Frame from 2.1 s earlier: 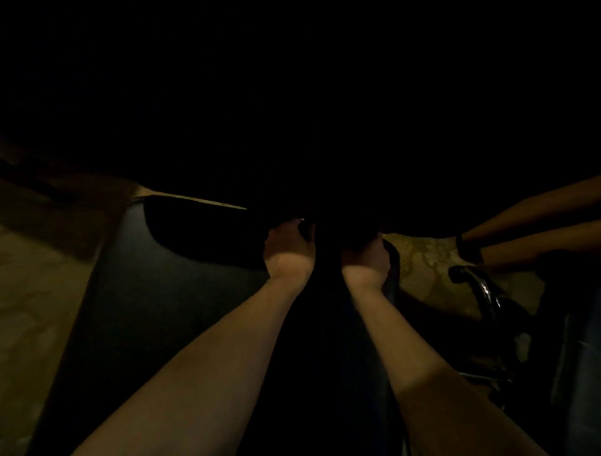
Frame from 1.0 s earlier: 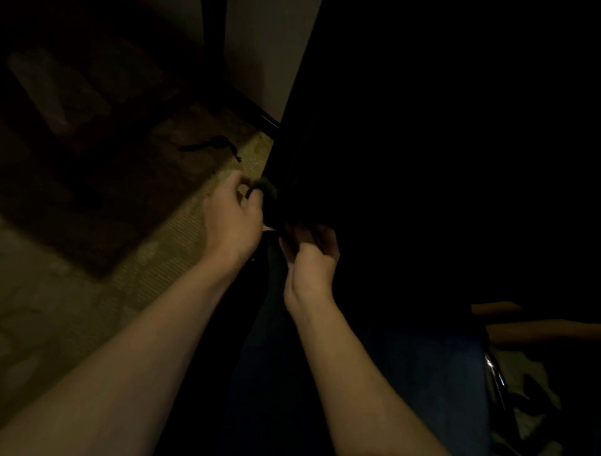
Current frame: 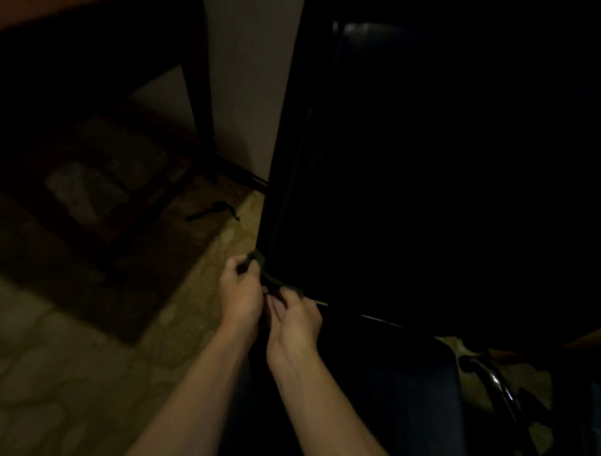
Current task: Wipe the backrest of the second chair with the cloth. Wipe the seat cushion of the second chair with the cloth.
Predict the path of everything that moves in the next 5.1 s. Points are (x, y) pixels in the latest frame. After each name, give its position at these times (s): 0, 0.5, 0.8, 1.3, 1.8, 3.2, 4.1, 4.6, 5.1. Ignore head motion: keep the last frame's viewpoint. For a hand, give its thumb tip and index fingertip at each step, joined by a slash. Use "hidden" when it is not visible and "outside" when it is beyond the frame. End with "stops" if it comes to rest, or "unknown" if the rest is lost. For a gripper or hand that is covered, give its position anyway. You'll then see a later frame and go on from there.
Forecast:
dark green cloth: (272, 277) (340, 193) (311, 237) (428, 53) outside hidden hidden hidden hidden
left hand: (254, 260)/(259, 253) (315, 176)/(322, 171) (290, 221)/(295, 222) (396, 24)/(393, 34) outside unknown
right hand: (275, 290)/(282, 280) (349, 207)/(349, 204) (312, 245)/(315, 241) (449, 40)/(441, 48) outside unknown

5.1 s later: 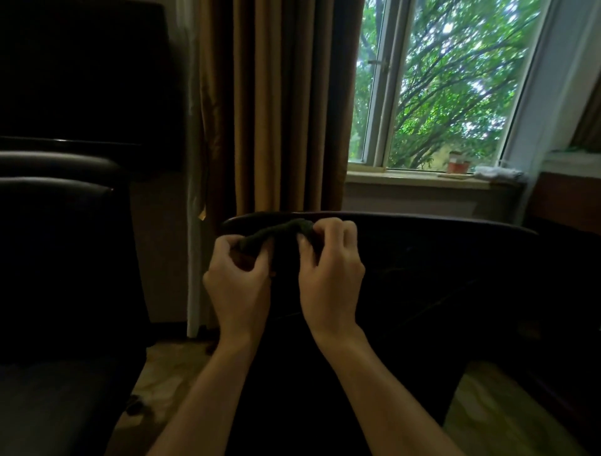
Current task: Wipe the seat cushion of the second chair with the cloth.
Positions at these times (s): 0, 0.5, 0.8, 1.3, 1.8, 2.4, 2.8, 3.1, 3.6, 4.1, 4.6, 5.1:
dark green cloth: (283, 243) (369, 241) (327, 237) (438, 249) (396, 241) (467, 249) (524, 252) (532, 256) (528, 252) (528, 251) (498, 287) (526, 261)
left hand: (267, 236)/(255, 240) (350, 232)/(340, 231) (308, 227)/(296, 226) (421, 240)/(414, 238) (378, 234)/(373, 232) (456, 242)/(451, 234) (517, 249)/(518, 244) (528, 247)/(522, 247) (529, 247)/(517, 249) (540, 246)/(513, 249) (496, 277)/(480, 280) (515, 257)/(509, 263)
right hand: (302, 233)/(313, 233) (391, 235)/(406, 233) (349, 231)/(361, 234) (457, 242)/(480, 236) (416, 235)/(426, 227) (487, 247)/(496, 241) (544, 245)/(551, 237) (543, 250)/(549, 243) (535, 246)/(547, 242) (532, 250)/(538, 246) (501, 280)/(515, 280) (535, 253)/(547, 250)

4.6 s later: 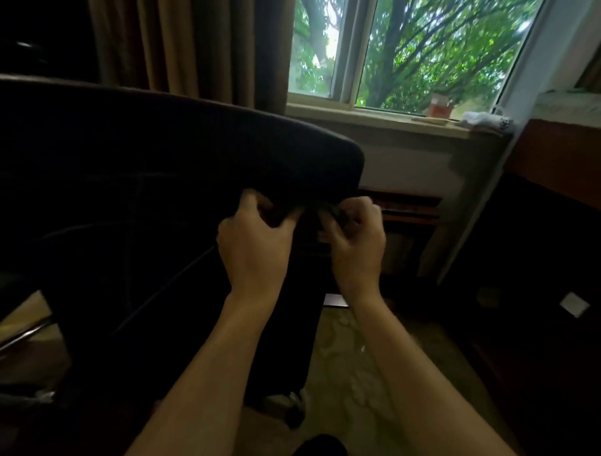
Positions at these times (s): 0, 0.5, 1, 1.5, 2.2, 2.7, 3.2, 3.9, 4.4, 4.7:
dark green cloth: (308, 218) (338, 185) (331, 202) (304, 273) (335, 271) (309, 338) (296, 363) (192, 398) (262, 376) (272, 370)
left hand: (301, 204)/(276, 205) (321, 177)/(302, 182) (315, 203)/(299, 204) (291, 267)/(273, 269) (321, 274)/(312, 276) (293, 346)/(290, 341) (286, 367)/(280, 365) (172, 403)/(168, 395) (245, 378)/(242, 375) (254, 371)/(252, 369)
right hand: (323, 211)/(337, 213) (359, 177)/(373, 173) (349, 184)/(366, 179) (318, 263)/(337, 263) (352, 263)/(353, 265) (325, 331)/(328, 332) (309, 359)/(304, 365) (208, 392)/(207, 389) (276, 371)/(273, 368) (286, 363)/(283, 360)

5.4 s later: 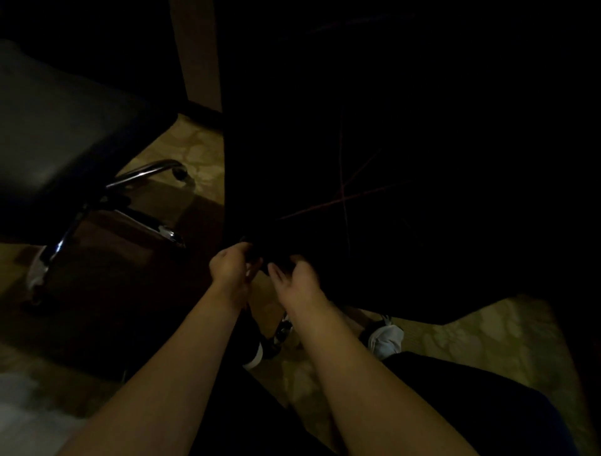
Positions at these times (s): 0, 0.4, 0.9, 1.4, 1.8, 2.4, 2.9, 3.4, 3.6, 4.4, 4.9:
dark green cloth: (269, 254) (253, 244) (245, 245) (255, 208) (270, 235) (338, 244) (366, 287) (421, 285) (408, 294) (476, 283) (457, 304)
left hand: (250, 248)/(252, 247) (237, 234)/(221, 229) (225, 236)/(229, 228) (235, 200)/(221, 190) (253, 223)/(226, 214) (312, 227)/(292, 221) (343, 275)/(337, 272) (402, 273)/(391, 271) (391, 290)/(373, 285) (459, 281)/(453, 281) (455, 300)/(435, 295)
right hand: (290, 256)/(287, 256) (273, 249)/(283, 254) (261, 247)/(268, 253) (283, 212)/(288, 215) (288, 241)/(303, 243) (364, 246)/(365, 242) (389, 290)/(387, 287) (450, 281)/(443, 284) (435, 293)/(431, 296) (496, 284)/(497, 286) (473, 304)/(462, 301)

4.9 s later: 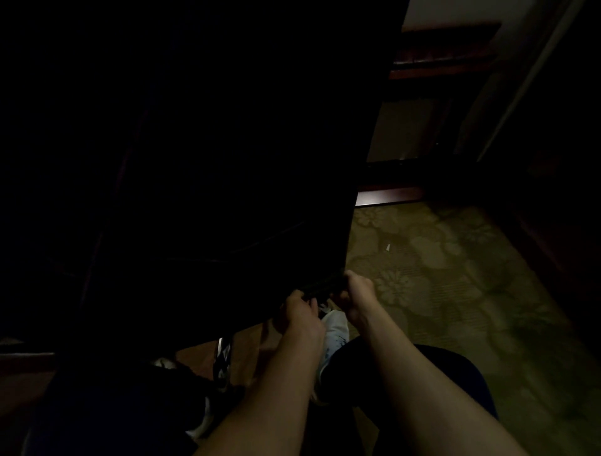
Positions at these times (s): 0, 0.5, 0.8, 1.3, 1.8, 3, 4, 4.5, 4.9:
dark green cloth: (322, 286) (290, 244) (267, 225) (247, 276) (201, 277) (148, 316) (18, 301) (4, 277) (78, 287)
left hand: (305, 289)/(295, 290) (256, 256)/(240, 258) (225, 234)/(204, 239) (211, 287)/(193, 289) (165, 285)/(144, 292) (110, 328)/(101, 320) outside outside (49, 294)/(20, 298)
right hand: (339, 276)/(335, 276) (313, 226)/(309, 225) (299, 195)/(301, 202) (274, 262)/(273, 258) (239, 247)/(237, 260) (183, 296)/(191, 296) (33, 283)/(39, 279) (54, 255)/(46, 256) (120, 267)/(112, 278)

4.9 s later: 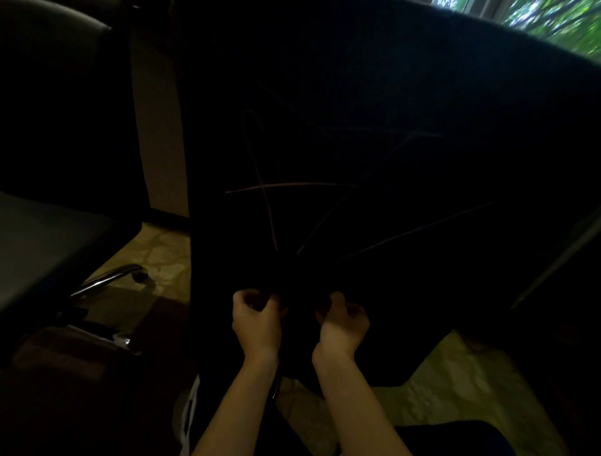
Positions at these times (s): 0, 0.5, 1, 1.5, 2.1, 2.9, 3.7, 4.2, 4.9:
dark green cloth: (302, 297) (290, 221) (216, 29) (217, 100) (195, 13) (232, 78) (252, 156) (282, 100) (276, 263)
left hand: (275, 294)/(264, 290) (248, 208)/(247, 206) (175, 17)/(164, 21) (181, 92)/(187, 91) (154, 16)/outside (208, 86)/(184, 32) (231, 158)/(219, 117) (256, 103)/(256, 69) (260, 264)/(263, 259)
right hand: (335, 294)/(332, 299) (335, 214)/(337, 214) (244, 29)/outside (234, 112)/(236, 89) (204, 24)/outside (246, 89)/(254, 67) (268, 164)/(273, 150) (297, 105)/(308, 97) (286, 268)/(290, 260)

